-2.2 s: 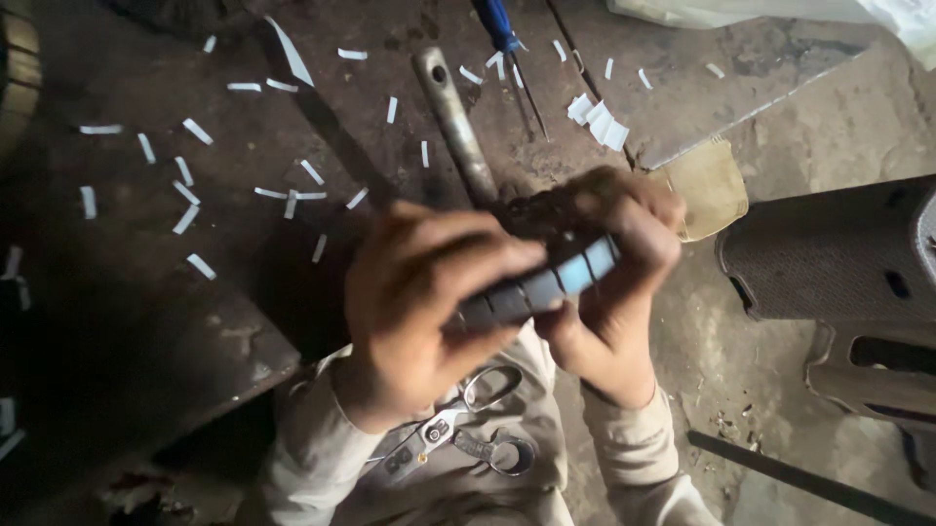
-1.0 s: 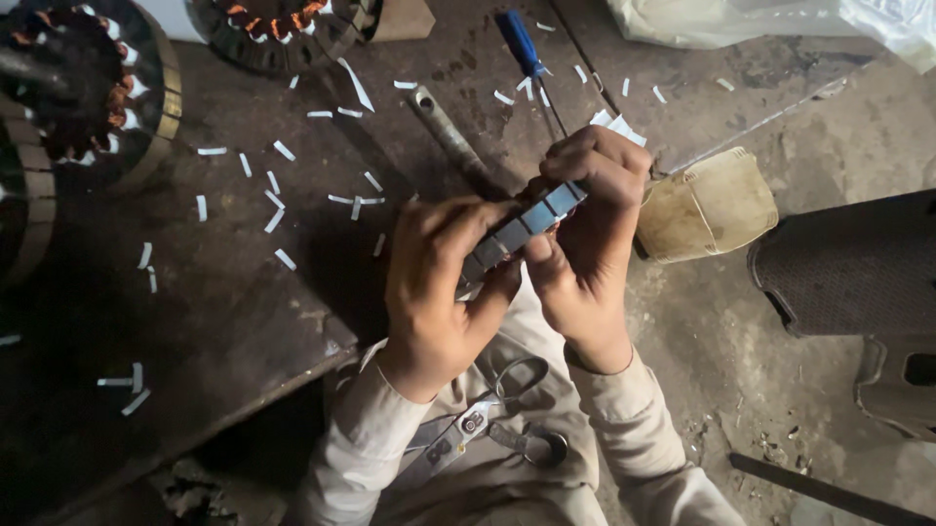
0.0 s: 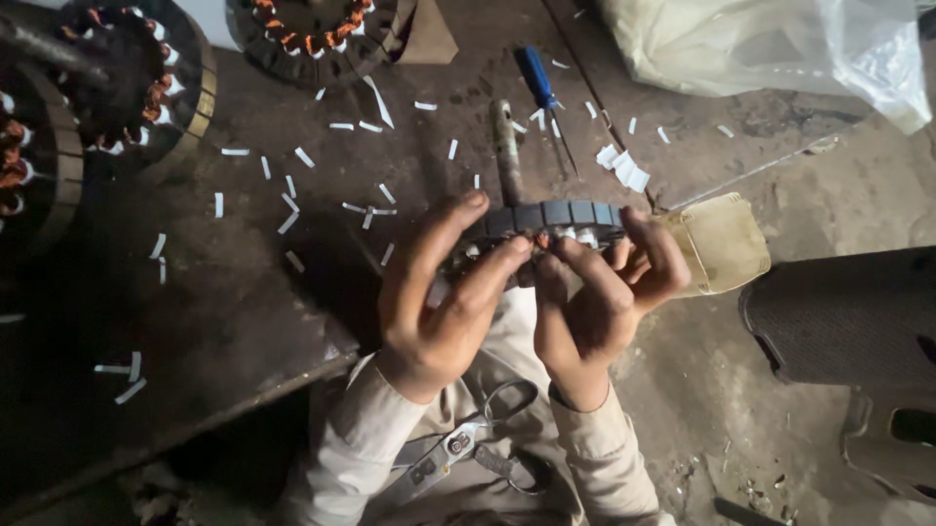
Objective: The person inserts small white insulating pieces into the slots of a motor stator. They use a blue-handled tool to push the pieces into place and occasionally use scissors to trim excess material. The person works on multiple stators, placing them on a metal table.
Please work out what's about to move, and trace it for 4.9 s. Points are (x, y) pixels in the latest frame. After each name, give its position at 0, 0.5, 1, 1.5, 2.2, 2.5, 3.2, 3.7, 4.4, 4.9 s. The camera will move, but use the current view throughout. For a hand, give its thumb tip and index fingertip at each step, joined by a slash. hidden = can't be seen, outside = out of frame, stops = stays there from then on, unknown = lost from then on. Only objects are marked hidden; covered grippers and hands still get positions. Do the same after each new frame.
copper-wound motor stator with shaft: (538, 231) (521, 243) (532, 262) (537, 293) (530, 285) (525, 282) (533, 292) (547, 288) (542, 260) (537, 262)
blue-handled screwdriver: (548, 105) (548, 105) (554, 98) (771, 156) (729, 316) (681, 310) (689, 357) (497, 448) (755, 350) (720, 334)
left hand: (509, 256)/(508, 245) (513, 289)/(447, 226) (517, 280)/(523, 228) (533, 322)/(550, 261) (541, 307)/(536, 252) (536, 303)/(528, 249) (554, 318)/(539, 258) (558, 307)/(540, 253) (566, 289)/(526, 233) (565, 298)/(529, 232)
right hand: (549, 257)/(577, 247) (585, 105)/(600, 119) (546, 105)/(569, 62) (738, 200)/(857, 90) (661, 312)/(856, 327) (621, 320)/(780, 286) (628, 347)/(762, 330) (471, 360)/(499, 337) (749, 365)/(789, 322) (668, 317)/(746, 290)

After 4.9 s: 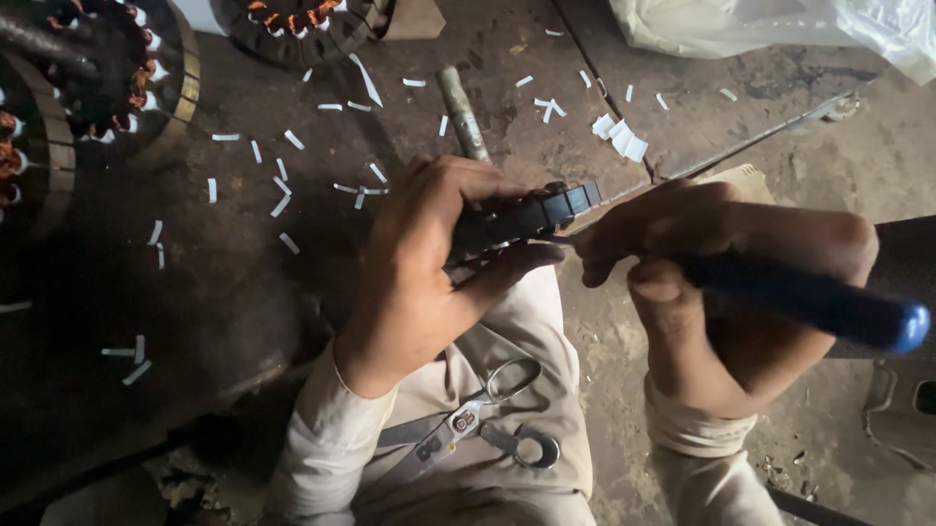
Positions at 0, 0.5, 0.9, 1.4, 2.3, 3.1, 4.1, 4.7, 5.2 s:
copper-wound motor stator with shaft: (519, 222) (507, 229) (509, 220) (473, 172) (467, 172) (438, 156) stops
blue-handled screwdriver: (695, 270) (661, 246) (593, 154) (546, 91) (520, 85) stops
large metal scissors: (464, 421) (464, 421) (464, 421) (464, 421) (464, 421) (464, 421) (481, 423) (400, 382) (393, 362)
small white insulating piece: hidden hidden hidden hidden (670, 152) (501, 363) (262, 376) (288, 368) (330, 350)
left hand: (550, 261)/(510, 191) (521, 253)/(489, 197) (531, 241)/(475, 194) (492, 194)/(447, 160) (496, 196)/(433, 152) (481, 373)/(488, 352) (254, 396)/(243, 376) (286, 390)/(271, 372) (323, 359)/(307, 342)
right hand: (646, 262)/(729, 232) (610, 238)/(663, 202) (737, 206)/(734, 167) (562, 135)/(570, 81) (672, 163)/(699, 158) (505, 370)/(516, 352) (546, 444)/(513, 376) (407, 440)/(423, 387) (393, 400)/(397, 360)

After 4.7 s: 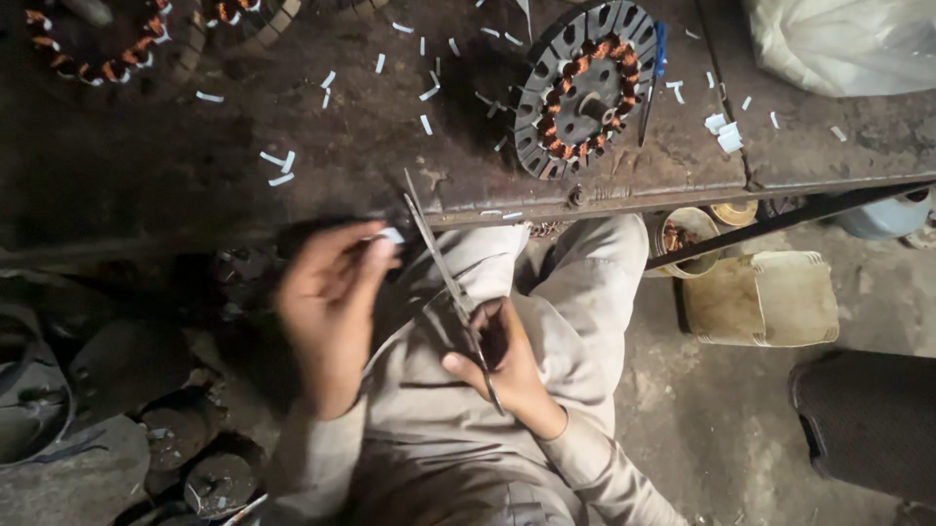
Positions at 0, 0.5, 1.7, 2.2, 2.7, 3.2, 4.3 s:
copper-wound motor stator with shaft: (585, 91) (585, 91) (585, 91) (585, 91) (609, 122) (628, 166) (645, 177)
large metal scissors: (461, 304) (460, 289) (511, 384) (502, 384) stops
small white insulating piece: (390, 235) (425, 240) (381, 239) (584, 263) (697, 165) (677, 173) (676, 167)
left hand: (382, 254)/(375, 234) (416, 245)/(407, 225) (370, 252)/(363, 235) (578, 245)/(573, 209) (636, 129)/(635, 67) (648, 181)/(666, 109) (638, 178)/(663, 114)
right hand: (446, 363)/(473, 323) (441, 325)/(459, 289) (561, 432)/(522, 359) (584, 277)/(599, 262) (695, 174)/(727, 165) (703, 187)/(730, 185) (698, 192)/(684, 174)

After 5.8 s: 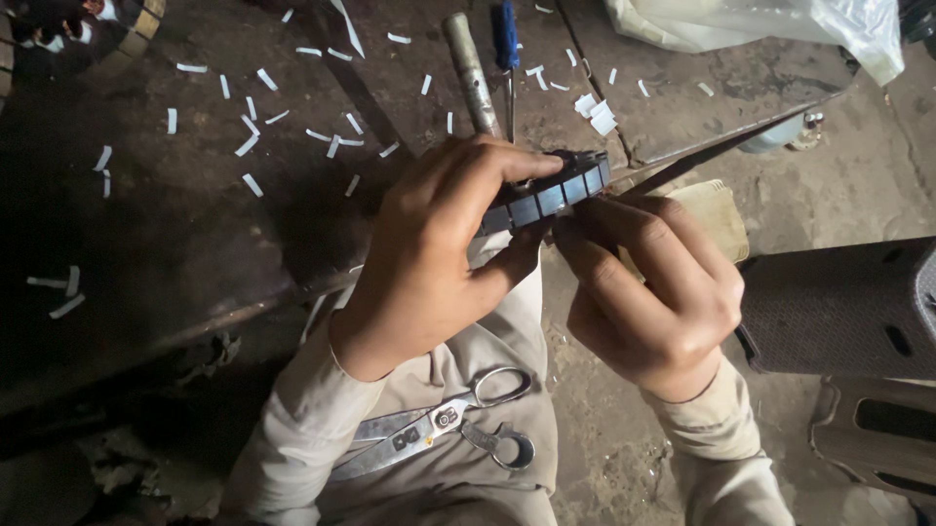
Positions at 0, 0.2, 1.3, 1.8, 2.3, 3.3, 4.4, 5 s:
copper-wound motor stator with shaft: (538, 194) (536, 187) (534, 197) (530, 191) (528, 196) (536, 267) (540, 278) (471, 207)
left hand: (524, 231)/(541, 168) (536, 218)/(540, 161) (537, 223)/(532, 159) (533, 216)/(526, 148) (530, 253)/(527, 160) (563, 311)/(551, 265) (565, 333)/(542, 279) (500, 234)/(463, 162)
right hand: (602, 258)/(572, 221) (597, 235)/(568, 207) (592, 212)/(611, 213) (586, 209)/(577, 219) (567, 219)/(548, 214) (555, 332)/(587, 240) (570, 337)/(591, 268) (460, 246)/(528, 156)

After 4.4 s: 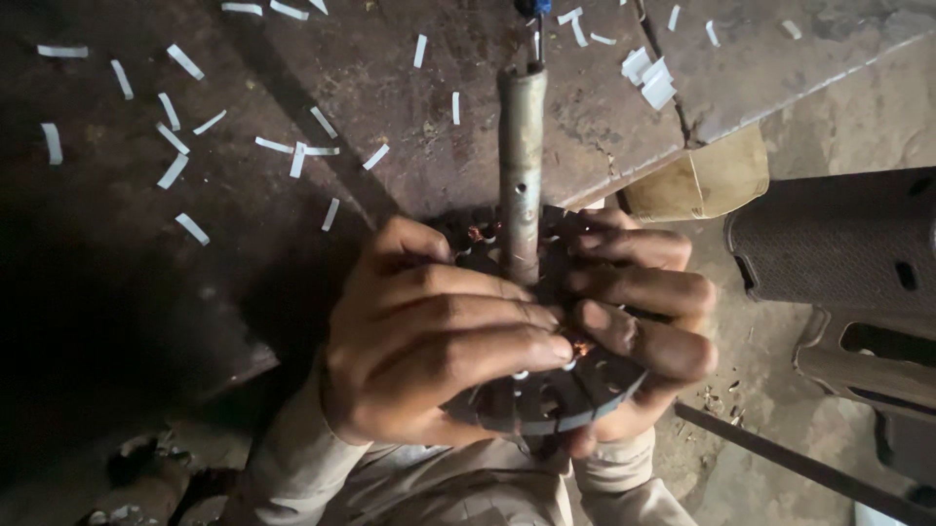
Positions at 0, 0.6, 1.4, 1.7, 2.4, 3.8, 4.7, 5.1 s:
copper-wound motor stator with shaft: (538, 324) (438, 246) (408, 163) (423, 180) (413, 198) (427, 192) (462, 206) (438, 186)
blue-handled screwdriver: (537, 18) (537, 18) (537, 18) (537, 18) outside (670, 176) (744, 131) (902, 167)
left hand: (565, 407)/(540, 349) (483, 315)/(429, 206) (398, 226)/(348, 134) (437, 249)/(370, 159) (433, 265)/(358, 161) (432, 259)/(367, 158) (459, 267)/(417, 169) (432, 261)/(385, 164)
right hand: (571, 443)/(605, 325) (430, 311)/(528, 191) (539, 270)/(577, 229) (557, 297)/(564, 284) outside (684, 184)/(929, 42) (753, 150)/(887, 31) outside

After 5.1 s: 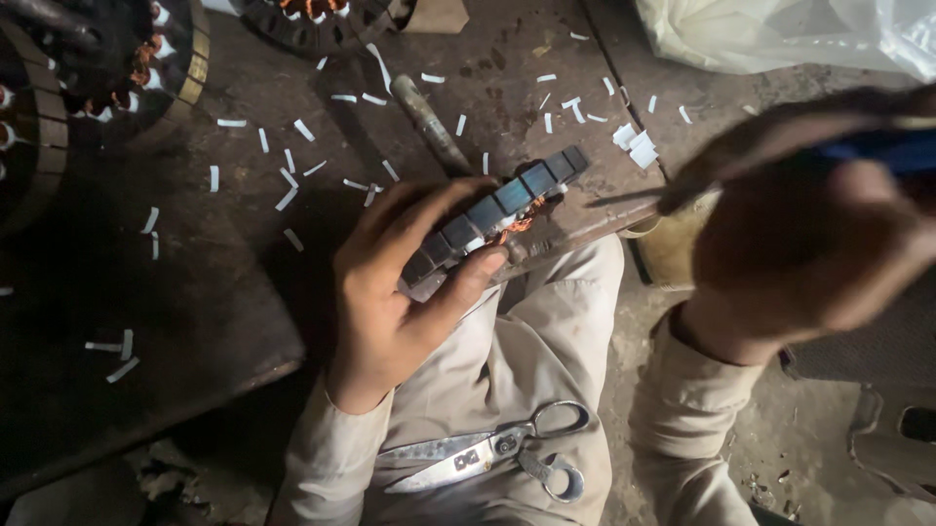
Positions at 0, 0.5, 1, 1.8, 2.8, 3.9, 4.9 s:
copper-wound motor stator with shaft: (494, 216) (498, 224) (449, 245) (465, 190) (410, 188) stops
blue-handled screwdriver: (782, 164) (714, 153) (509, 273) (575, 126) stops
large metal scissors: (506, 444) (506, 444) (506, 444) (506, 444) (513, 455) (606, 265) (587, 273)
small white insulating piece: hidden hidden hidden hidden (674, 160) (701, 169) (685, 200)
left hand: (496, 256)/(470, 187) (496, 260)/(474, 196) (502, 272)/(463, 196) (437, 208)/(414, 161) (679, 171)/(680, 153) (698, 170)/(711, 155) (676, 202)/(685, 190)
right hand: (857, 188)/(922, 78) (706, 156)/(849, 17) (524, 276)/(529, 196) (597, 196)/(630, 136) (552, 509)/(551, 446) (560, 294)/(576, 277) (546, 299)/(560, 281)

